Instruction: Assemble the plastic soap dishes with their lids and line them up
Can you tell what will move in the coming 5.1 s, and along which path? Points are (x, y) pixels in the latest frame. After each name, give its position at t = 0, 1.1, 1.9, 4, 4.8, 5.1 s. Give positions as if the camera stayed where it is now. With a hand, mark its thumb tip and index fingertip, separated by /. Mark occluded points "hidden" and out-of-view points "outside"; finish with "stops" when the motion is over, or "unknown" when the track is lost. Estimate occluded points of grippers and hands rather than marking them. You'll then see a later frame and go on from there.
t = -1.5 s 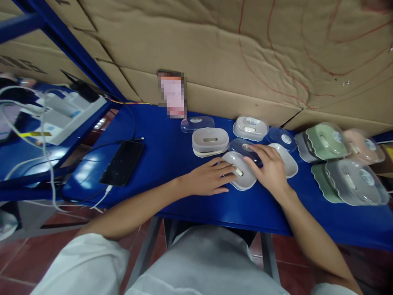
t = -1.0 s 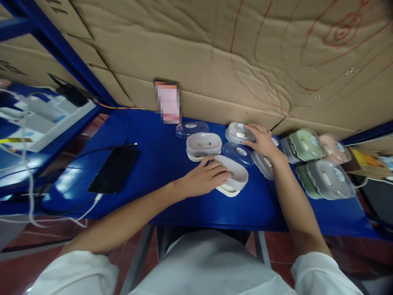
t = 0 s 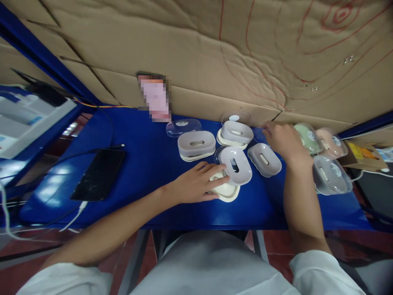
lavender soap dish tray: (235, 166) (252, 179) stops
cream soap dish base: (225, 188) (224, 178) (221, 179) stops
green soap dish tray: (308, 138) (299, 136) (216, 154) (224, 124) stops
clear soap dish lid: (310, 136) (302, 133) (218, 147) (194, 123) stops
gray soap dish tray: (288, 145) (288, 145) (288, 145) hidden (207, 149) (202, 144)
clear soap dish lid: hidden hidden (313, 148) hidden (242, 118) (240, 120)
cream soap dish base: hidden hidden hidden hidden (212, 164) (198, 158)
left hand: (217, 194)/(228, 179) (217, 181)/(226, 170) (214, 163)/(201, 127) (207, 159)/(209, 160) (211, 161)/(194, 127) (206, 154)/(189, 124)
right hand: (261, 134)/(257, 130) (291, 139)/(305, 127) (225, 161)/(215, 142) unknown

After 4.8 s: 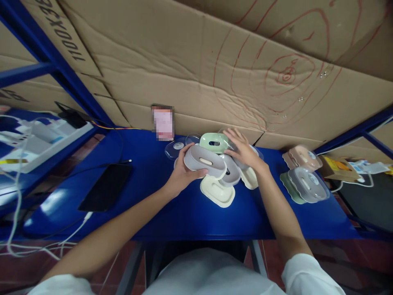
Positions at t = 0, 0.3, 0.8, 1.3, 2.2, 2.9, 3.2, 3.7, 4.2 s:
gray soap dish tray: (204, 161) (201, 157) (222, 150) (211, 157) (213, 160) stops
cream soap dish base: (209, 175) (197, 170) (195, 156) (193, 168) stops
gray soap dish tray: (308, 184) (308, 184) (308, 184) (305, 180) (195, 149) (200, 157) (206, 155) (228, 127) (225, 133)
clear soap dish lid: (310, 181) (310, 181) (310, 181) (308, 178) (223, 132) (229, 137) (229, 137) hidden hidden
cream soap dish base: hidden hidden hidden hidden hidden (199, 171) (201, 169) (196, 152) (194, 145)
left hand: (208, 171)/(194, 144) (204, 165)/(191, 142) (201, 163)/(190, 142) (205, 170)/(207, 157) (193, 156)/(180, 136) (199, 162)/(185, 140) (202, 164)/(187, 139) (194, 154)/(187, 144) (186, 150)/(187, 146)
right hand: (225, 149)/(222, 130) (210, 167)/(201, 157) (226, 162)/(219, 157) (299, 177)/(316, 168) (220, 141)/(220, 127) (205, 170)/(196, 160) (213, 162)/(203, 158) (233, 138)/(226, 135) (227, 141)/(223, 132)

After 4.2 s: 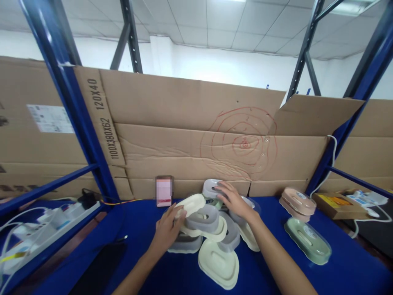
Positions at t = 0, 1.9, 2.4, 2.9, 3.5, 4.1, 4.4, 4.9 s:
green soap dish tray: (308, 241) (308, 241) (298, 237) (286, 232) (207, 226) (204, 227) (202, 222) (200, 217)
clear soap dish lid: (310, 238) (310, 238) (299, 232) (291, 228) (234, 207) (234, 204) (222, 196) (226, 199)
left hand: (183, 212)/(184, 207) (186, 216)/(184, 202) (188, 216)/(187, 205) (187, 217)/(187, 206) (204, 244)/(192, 208) (210, 246)/(199, 216) (204, 235)/(194, 211) (206, 234)/(196, 211)

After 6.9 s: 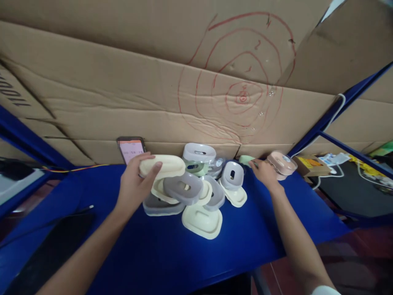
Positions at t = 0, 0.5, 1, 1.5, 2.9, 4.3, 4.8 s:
cream soap dish base: (202, 220) (202, 220) (202, 220) (202, 220) (202, 220) (202, 220) (192, 230)
gray soap dish tray: (183, 188) (183, 188) (183, 188) (184, 187) (183, 188) (180, 199) (180, 199)
green soap dish tray: (247, 161) (228, 162) stops
cream soap dish base: (163, 166) (171, 167) (169, 166) (164, 180) stops
pink soap dish with lid: (282, 162) (275, 164) (252, 166) stops
pink soap dish tray: (278, 171) (278, 171) (278, 171) hidden (264, 168) (239, 170) (237, 168)
clear soap dish lid: hidden hidden (278, 167) hidden (286, 176) stops
left hand: (159, 163)/(154, 158) (170, 162)/(167, 164) (168, 171)/(164, 162) (173, 192)/(174, 183) (181, 209)/(185, 208) unknown
right hand: (249, 162)/(249, 163) (273, 161)/(280, 157) (250, 163)/(251, 159) unknown

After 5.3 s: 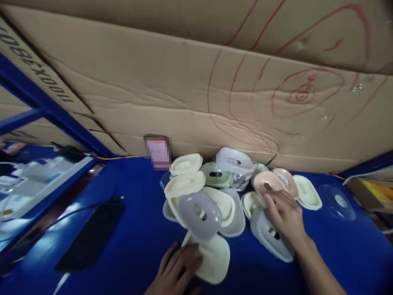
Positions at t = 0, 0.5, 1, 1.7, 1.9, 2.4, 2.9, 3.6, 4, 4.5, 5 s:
cream soap dish base: (206, 269) (204, 278) (200, 280) outside outside hidden hidden hidden hidden hidden hidden
clear soap dish lid: hidden hidden hidden hidden hidden hidden hidden hidden (242, 230) (226, 266) outside
gray soap dish tray: (200, 214) (200, 214) (200, 219) (225, 247) (217, 285) (203, 279) (204, 285) (205, 290) (203, 292) outside outside
pink soap dish tray: (270, 188) (272, 198) (271, 200) (271, 200) (271, 200) (271, 200) (271, 200) (267, 202) (271, 210) stops
right hand: (267, 200)/(261, 198) (254, 221)/(248, 219) (224, 263)/(214, 248) (250, 278)/(240, 264) outside outside/(211, 289) (248, 270)/(241, 251) (259, 196)/(259, 177) (241, 228)/(235, 208) (257, 280)/(250, 265) (242, 290)/(244, 251)

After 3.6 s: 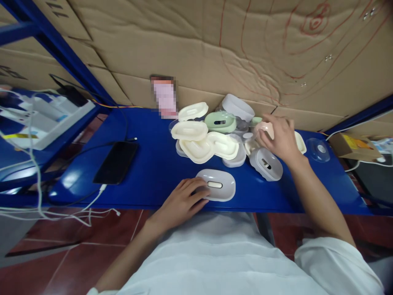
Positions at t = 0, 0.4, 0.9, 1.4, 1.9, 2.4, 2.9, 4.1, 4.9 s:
lavender soap dish tray: (266, 165) (266, 165) (266, 165) (266, 165) (266, 165) (266, 165) (266, 165) (217, 180) (215, 181)
cream soap dish base: (251, 147) (251, 147) (251, 147) (251, 147) (251, 147) (251, 147) (251, 147) (251, 169) (249, 172)
clear soap dish lid: hidden (244, 151) (236, 155) (216, 180) (212, 183) (251, 178) (310, 166) stops
gray soap dish tray: (216, 185) (215, 185) (213, 185) (217, 186) (213, 187) (249, 181) (308, 170) stops
left hand: (206, 198)/(211, 194) (206, 199)/(211, 195) (204, 199)/(209, 185) (205, 200)/(212, 184) (205, 202)/(207, 184) (205, 203)/(207, 176) (198, 175)/(201, 154) (203, 194)/(207, 190) (204, 196)/(207, 192)
right hand: (259, 131)/(261, 116) (242, 156)/(237, 145) (256, 170)/(251, 166) (242, 188)/(244, 166) (222, 204)/(217, 186) (257, 196)/(269, 183) (300, 179)/(321, 169) (260, 187)/(254, 176) (261, 180)/(258, 170)

